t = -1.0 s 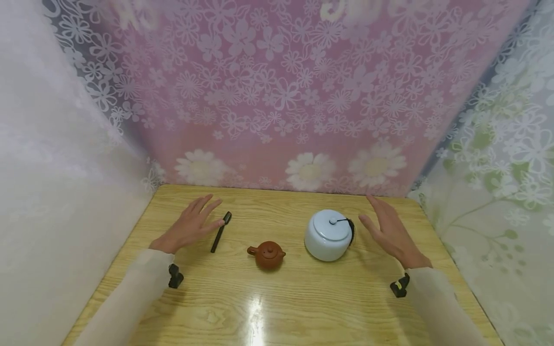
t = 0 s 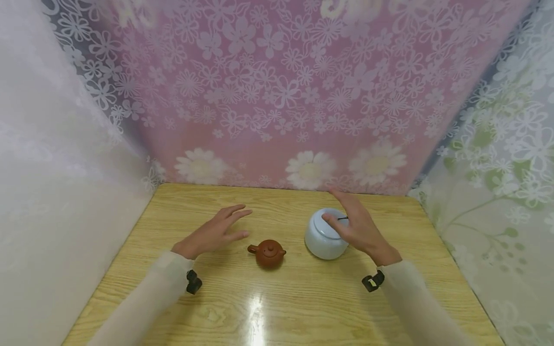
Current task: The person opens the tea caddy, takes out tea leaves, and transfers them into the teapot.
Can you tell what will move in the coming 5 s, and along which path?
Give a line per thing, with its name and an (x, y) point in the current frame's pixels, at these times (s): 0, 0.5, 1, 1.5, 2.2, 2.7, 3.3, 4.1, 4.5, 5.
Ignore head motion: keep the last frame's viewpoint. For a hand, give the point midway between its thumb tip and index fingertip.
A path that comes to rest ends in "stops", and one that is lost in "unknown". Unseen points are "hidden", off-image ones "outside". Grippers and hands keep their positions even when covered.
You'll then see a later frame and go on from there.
small brown clay teapot lid: (270, 248) (270, 248) (270, 248) (270, 248) (271, 248) (271, 248) (258, 244) (247, 246) stops
left hand: (256, 222) (267, 228) (272, 237) (275, 243) (279, 249) (278, 248) (267, 241) (252, 247) stops
right hand: (331, 202) (309, 214) (293, 229) (287, 239) (281, 252) stops

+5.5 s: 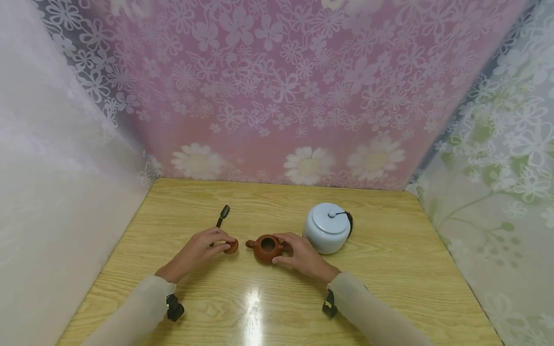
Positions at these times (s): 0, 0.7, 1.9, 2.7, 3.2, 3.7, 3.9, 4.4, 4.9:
small brown clay teapot lid: (232, 246) (232, 263) stops
left hand: (239, 245) (240, 260) (278, 221) (307, 210) (322, 208) (333, 210) (336, 212) (342, 214) (343, 216)
right hand: (278, 247) (278, 247) (320, 201) (339, 206) (338, 211) (336, 214) stops

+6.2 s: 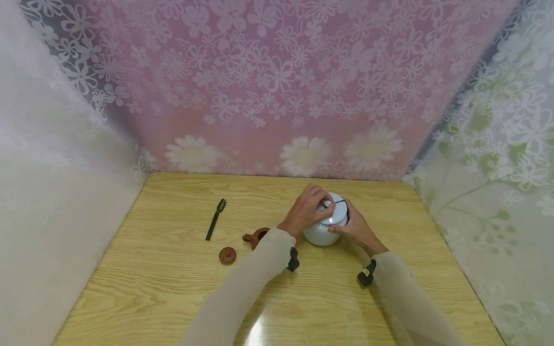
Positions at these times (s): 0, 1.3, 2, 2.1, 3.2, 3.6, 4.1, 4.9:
pale blue tea caddy lid with tassel: (330, 210) (330, 210) (330, 249) (327, 256) (313, 273) stops
left hand: (338, 204) (339, 207) (339, 248) (336, 256) (324, 274) (324, 271) (310, 248) (244, 220)

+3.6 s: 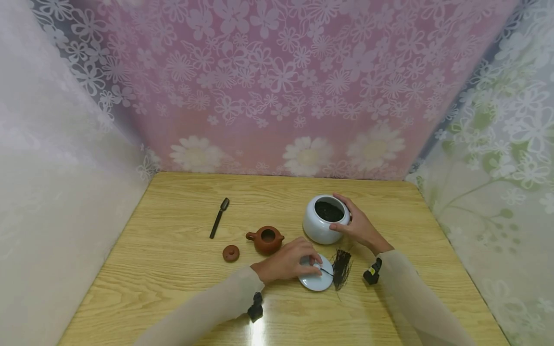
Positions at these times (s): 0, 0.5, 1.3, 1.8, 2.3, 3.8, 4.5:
dark wooden tea scoop: (219, 218) (219, 218) (219, 218) (219, 218) (219, 214) (219, 215) (248, 187)
left hand: (327, 269) (313, 246) (247, 219) (224, 226) (220, 230) (215, 213) (241, 188)

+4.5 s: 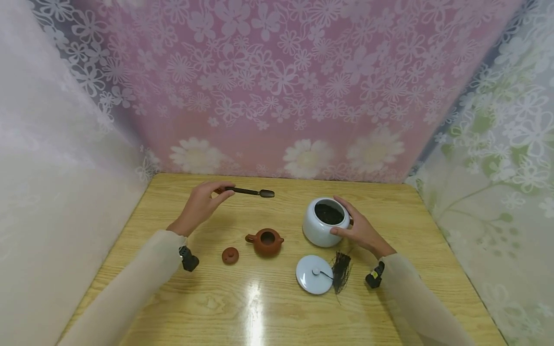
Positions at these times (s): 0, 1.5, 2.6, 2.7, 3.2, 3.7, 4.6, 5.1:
dark wooden tea scoop: (249, 191) (312, 200) (316, 208) (316, 208) (316, 207) (311, 204) (295, 193) (269, 190)
scoopful of dark tea leaves: hidden hidden hidden hidden (330, 211) (326, 208) (316, 196) (291, 192)
left hand: (241, 190) (312, 197) (321, 209) (321, 209) (317, 204) (305, 199) (287, 190) (261, 187)

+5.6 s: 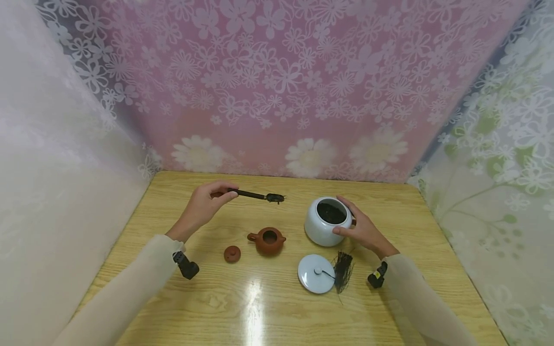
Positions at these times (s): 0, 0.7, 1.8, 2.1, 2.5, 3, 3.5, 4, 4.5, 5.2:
dark wooden tea scoop: (256, 195) (248, 214) (252, 225) (254, 224) (256, 224) (253, 225) (262, 211) (297, 194) (311, 191) (320, 201)
scoopful of dark tea leaves: (275, 198) (265, 218) (268, 234) (269, 234) (270, 237) hidden hidden hidden hidden hidden
left hand: (245, 191) (236, 208) (245, 216) (247, 214) (250, 215) (247, 217) (252, 205) (286, 188) (304, 184) (323, 197)

